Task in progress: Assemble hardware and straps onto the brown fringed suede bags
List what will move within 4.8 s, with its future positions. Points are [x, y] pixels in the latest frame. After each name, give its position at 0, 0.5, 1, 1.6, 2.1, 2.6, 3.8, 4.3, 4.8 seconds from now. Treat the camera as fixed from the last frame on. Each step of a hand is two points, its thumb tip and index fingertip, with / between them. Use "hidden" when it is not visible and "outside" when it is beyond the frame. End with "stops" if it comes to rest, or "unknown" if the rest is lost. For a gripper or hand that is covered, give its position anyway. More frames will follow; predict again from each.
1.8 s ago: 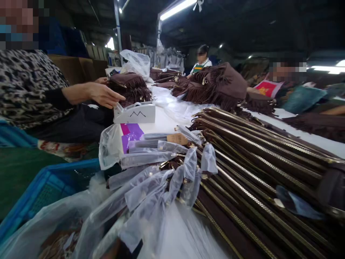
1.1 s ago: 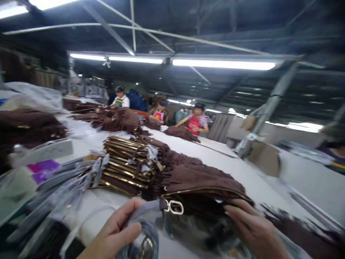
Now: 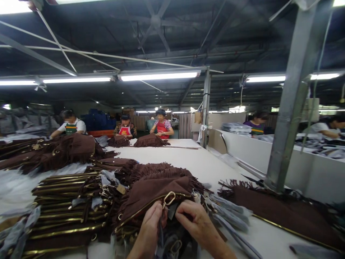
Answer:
coiled strap in plastic wrap with gold clasp: [170, 241] [175, 246] [170, 236] [178, 241] hidden hidden outside [165, 204] hidden
brown fringed suede bag: [154, 196] [157, 197] [154, 193] [153, 197] [153, 199] [153, 198] [161, 197] [164, 189] [157, 191]
left hand: [164, 204]/[166, 213] [175, 207]/[174, 209] [175, 200]/[172, 202] [180, 203]/[180, 210] [181, 205]/[180, 214] [179, 206]/[180, 214] [157, 225]/[164, 208] [151, 198]/[151, 209] [151, 207]/[154, 214]
right hand: [177, 214]/[179, 223] [175, 211]/[176, 220] [194, 206]/[187, 206] [188, 202]/[188, 201] [184, 204]/[185, 207] [183, 205]/[185, 209] [171, 242]/[171, 241] [169, 188]/[170, 191] [159, 193]/[161, 192]

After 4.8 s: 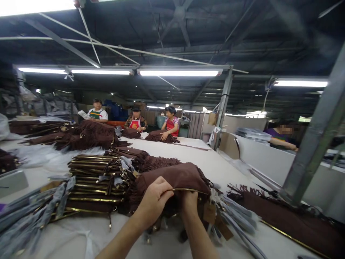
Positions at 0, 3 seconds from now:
brown fringed suede bag: [171, 180] [215, 193]
right hand: [176, 181]/[176, 181] [232, 198]/[226, 179]

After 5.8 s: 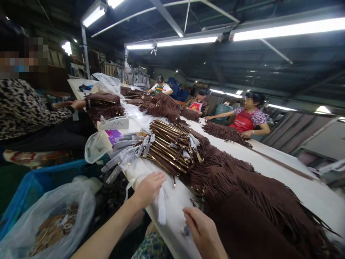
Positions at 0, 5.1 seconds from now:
left hand: [158, 187]/[167, 182] [262, 230]/[261, 223]
right hand: [186, 216]/[182, 217] outside

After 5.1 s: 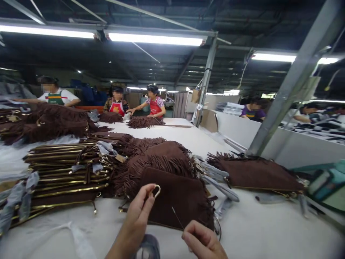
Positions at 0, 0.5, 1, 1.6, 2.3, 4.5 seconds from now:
coiled strap in plastic wrap with gold clasp: [147, 248] [133, 217] [138, 215] [154, 248] stops
brown fringed suede bag: [175, 198] [175, 198] [175, 198] [177, 192] [172, 188] [178, 185]
left hand: [154, 194]/[157, 187] [161, 228]/[165, 228] [175, 219]/[175, 221] [176, 209]/[177, 208] [179, 209]/[184, 208] unknown
right hand: [182, 234]/[189, 245] [193, 220]/[195, 225] [217, 243]/[217, 252] [205, 203]/[202, 204] [199, 189]/[203, 195] [208, 198]/[207, 205]

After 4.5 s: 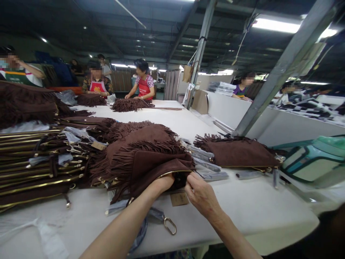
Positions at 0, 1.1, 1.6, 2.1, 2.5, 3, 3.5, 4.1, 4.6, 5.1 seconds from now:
coiled strap in plastic wrap with gold clasp: [137, 232] [137, 232] [130, 243] [145, 221] [148, 222] [150, 226] stops
right hand: [189, 182]/[188, 188] [179, 180]/[176, 177] [177, 181]/[174, 179] [176, 187]/[178, 194] [174, 183]/[175, 190] [174, 184]/[173, 189] [182, 181]/[179, 178] [186, 183]/[182, 177] [185, 185]/[184, 186] [185, 186]/[183, 188]

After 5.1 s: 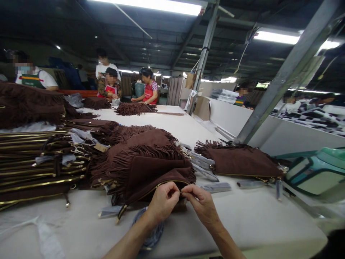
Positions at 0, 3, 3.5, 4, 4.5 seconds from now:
brown fringed suede bag: [160, 176] [157, 210] [178, 222] [203, 180] [220, 153]
brown fringed suede bag: [137, 147] [137, 147] [137, 147] [137, 147] [126, 163]
left hand: [177, 193]/[178, 198] [116, 219]/[120, 225] [117, 202]/[124, 204] [152, 171]/[155, 154] [105, 171]/[114, 168]
right hand: [183, 192]/[181, 195] [162, 231]/[157, 223] unknown

